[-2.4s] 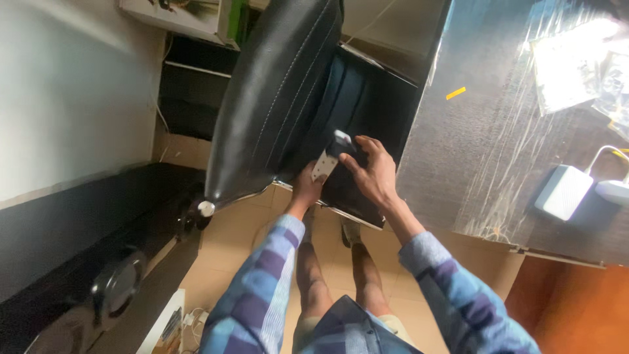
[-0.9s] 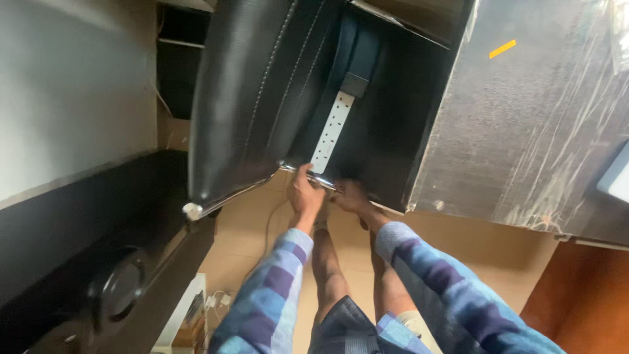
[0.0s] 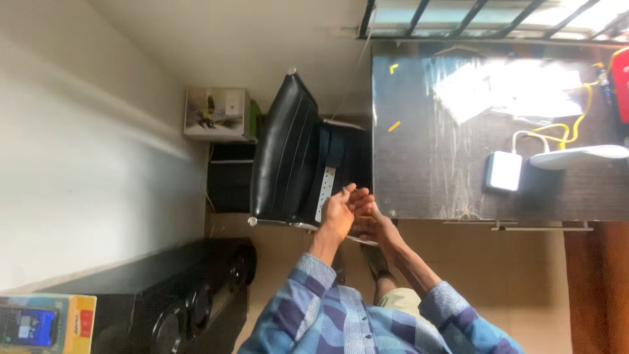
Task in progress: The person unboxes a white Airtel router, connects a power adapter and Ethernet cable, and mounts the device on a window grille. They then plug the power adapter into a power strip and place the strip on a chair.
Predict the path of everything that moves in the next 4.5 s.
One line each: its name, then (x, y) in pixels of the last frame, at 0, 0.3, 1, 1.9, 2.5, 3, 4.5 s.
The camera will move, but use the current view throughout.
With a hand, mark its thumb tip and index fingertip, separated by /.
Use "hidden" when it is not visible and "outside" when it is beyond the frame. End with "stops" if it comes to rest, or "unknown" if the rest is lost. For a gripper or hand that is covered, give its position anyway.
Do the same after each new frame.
thin black power cable: (356, 208) (365, 207) (405, 189) (394, 225) (352, 227) (373, 195) (373, 199)
left hand: (344, 192)/(354, 188) (343, 173)/(353, 175) (396, 244)/(399, 224) (378, 188)/(383, 191) (364, 197)/(360, 192) (361, 192)/(365, 197) (366, 168)/(371, 171)
right hand: (372, 205)/(354, 213) (367, 224)/(360, 225) (422, 204)/(409, 199) (417, 249)/(405, 244) (385, 227)/(376, 219) (385, 191)/(378, 195) (376, 196)/(369, 200)

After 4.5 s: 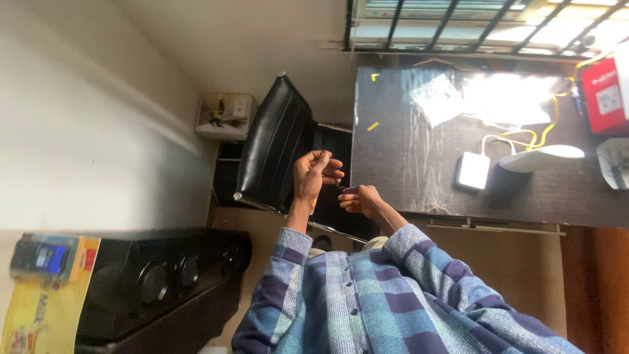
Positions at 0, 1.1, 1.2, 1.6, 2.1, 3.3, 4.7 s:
thin black power cable: (340, 187) (331, 189) (331, 186) (341, 165) (340, 169) (383, 188) (485, 206)
left hand: (325, 152)/(331, 157) (311, 182)/(312, 175) (324, 188)/(324, 179) (337, 210)/(339, 207) (327, 157)/(336, 159) (368, 201)/(370, 196) (493, 211)/(491, 210)
right hand: (349, 188)/(343, 192) (350, 185)/(348, 184) (343, 174)/(337, 178) (341, 149)/(333, 154) (336, 194)/(333, 188) (406, 196)/(409, 192) (494, 220)/(492, 216)

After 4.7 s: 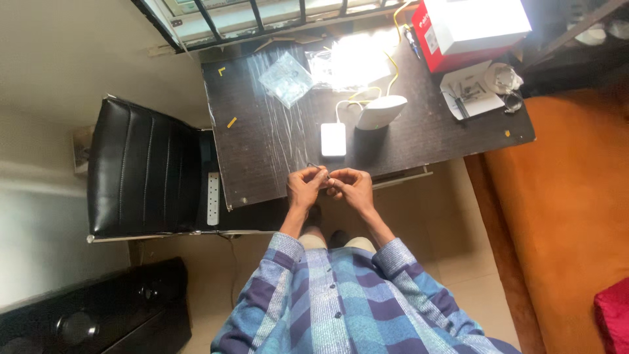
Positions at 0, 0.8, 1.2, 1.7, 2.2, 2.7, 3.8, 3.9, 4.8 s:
thin black power cable: (319, 169) (301, 111) (309, 117) (318, 117) (318, 114) (318, 115) (314, 122) stops
left hand: (325, 171)/(326, 171) (305, 115)/(304, 116) (310, 121)/(308, 119) (319, 121)/(317, 120) (322, 118)/(319, 118) (323, 121)/(320, 121) (319, 134)/(319, 131) stops
right hand: (330, 179)/(330, 176) (308, 136)/(337, 129) (315, 139)/(339, 131) (320, 135)/(338, 120) (319, 134)/(338, 120) (318, 135)/(339, 120) (316, 129)/(330, 123) (319, 131)/(332, 123) (324, 134)/(331, 128)

